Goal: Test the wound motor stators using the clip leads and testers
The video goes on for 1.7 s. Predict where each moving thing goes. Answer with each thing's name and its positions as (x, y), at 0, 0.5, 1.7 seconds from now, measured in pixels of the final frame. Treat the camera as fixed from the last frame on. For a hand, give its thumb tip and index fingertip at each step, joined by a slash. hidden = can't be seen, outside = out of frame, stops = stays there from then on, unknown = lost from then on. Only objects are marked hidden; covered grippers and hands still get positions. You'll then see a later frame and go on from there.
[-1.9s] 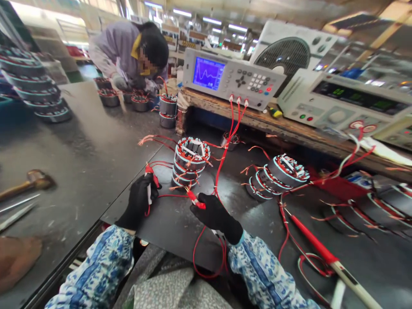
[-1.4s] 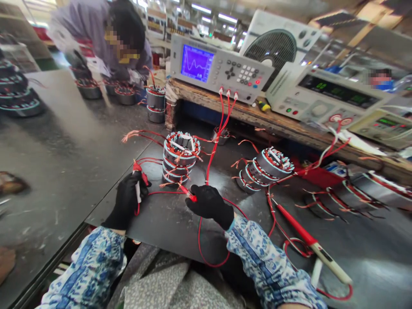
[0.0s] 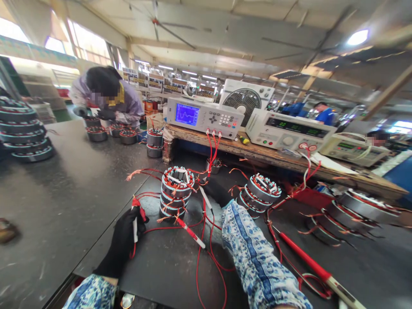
red and white clip lead: (190, 232) (187, 240) (173, 242)
red and white clip lead: (205, 197) (202, 251) (206, 208)
left hand: (138, 206)/(143, 219) (142, 214)/(141, 219) (140, 207)/(141, 214)
right hand: (196, 180)/(206, 188) (176, 234)/(184, 241) (198, 193)/(200, 198)

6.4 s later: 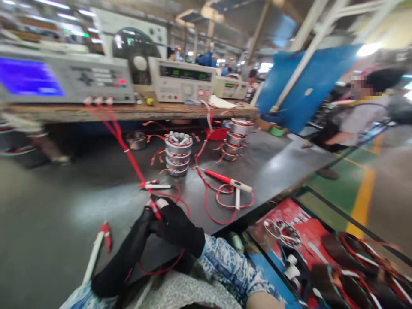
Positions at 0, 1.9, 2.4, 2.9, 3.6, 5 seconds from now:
stack of wound stators: (178, 154) hidden (57, 200) stops
red and white clip lead: (98, 246) (154, 113) (124, 222) (89, 218) outside outside
red and white clip lead: (154, 209) hidden hidden hidden (79, 202) (79, 202)
red and white clip lead: (154, 186) hidden hidden hidden (129, 166) (130, 171)
left hand: (134, 221)/(147, 211) (155, 94)/(169, 102) (130, 204)/(139, 212) (99, 215)/(105, 210) (1, 217)/(22, 233) outside/(22, 252)

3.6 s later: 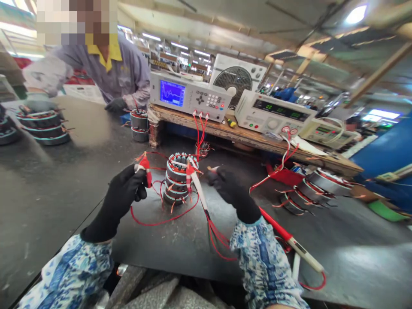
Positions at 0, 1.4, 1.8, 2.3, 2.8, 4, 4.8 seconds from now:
red and white clip lead: (142, 170) (132, 186) (144, 185) (141, 186) (146, 185) (152, 198) (137, 186)
red and white clip lead: (197, 185) (197, 185) (192, 197) (181, 203) (177, 203) (177, 203) (199, 219)
red and white clip lead: (214, 170) (211, 174) (198, 196) (204, 173) (208, 157) (209, 193) (204, 213)
left hand: (147, 168)/(146, 182) (136, 181)/(139, 193) (146, 180)/(150, 192) (138, 177)/(145, 179) (143, 173)/(150, 177) (159, 191)/(158, 196) (142, 185)/(141, 182)
right hand: (203, 170)/(208, 181) (198, 171)/(205, 179) (184, 200)/(185, 202) (176, 206)/(179, 205) (205, 157)/(209, 161) (196, 191)/(199, 203) (188, 217)/(199, 226)

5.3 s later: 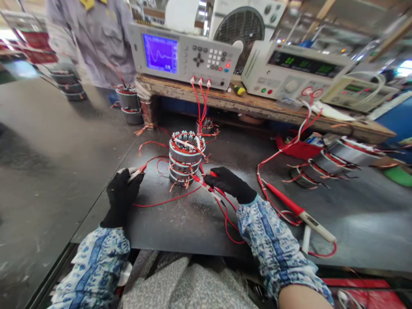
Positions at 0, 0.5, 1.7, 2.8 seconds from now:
red and white clip lead: (206, 185) (210, 207) (197, 198) (197, 198)
red and white clip lead: (214, 175) (211, 195) (215, 159) (215, 160)
right hand: (201, 177)/(211, 188) (198, 196)/(200, 203) (209, 152)/(215, 163) (212, 151)/(217, 165)

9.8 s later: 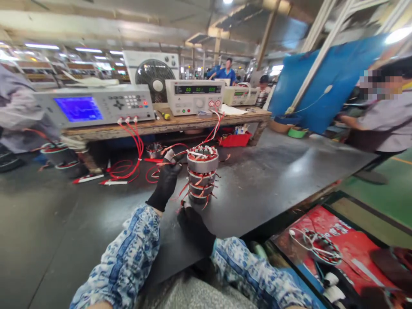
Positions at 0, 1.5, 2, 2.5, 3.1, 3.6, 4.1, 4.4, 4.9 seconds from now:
stack of wound stators with a wide top: (202, 174) (102, 201) stops
large red high-voltage probe: (156, 160) (173, 185) (206, 190) (179, 189) (178, 193) (137, 198) (151, 205) (142, 203) (153, 224)
white ground clip with red tip: (169, 166) (169, 166) (198, 191) (165, 213) (157, 215) (130, 214) (140, 228) (133, 223) (144, 244)
left hand: (180, 164)/(181, 156) (144, 232)/(145, 220) (199, 200)/(198, 200) (156, 216)/(155, 214) (143, 224)/(144, 216) (96, 214)/(109, 223) (105, 227)/(119, 248) (101, 219)/(108, 231) (121, 235)/(124, 245)
right hand: (180, 215)/(178, 207) (172, 191)/(174, 186) (203, 193)/(206, 197) (185, 206)/(187, 202) (183, 210)/(183, 200) (150, 209)/(152, 201) (161, 215)/(159, 203) (154, 214)/(152, 203) (169, 225)/(165, 217)

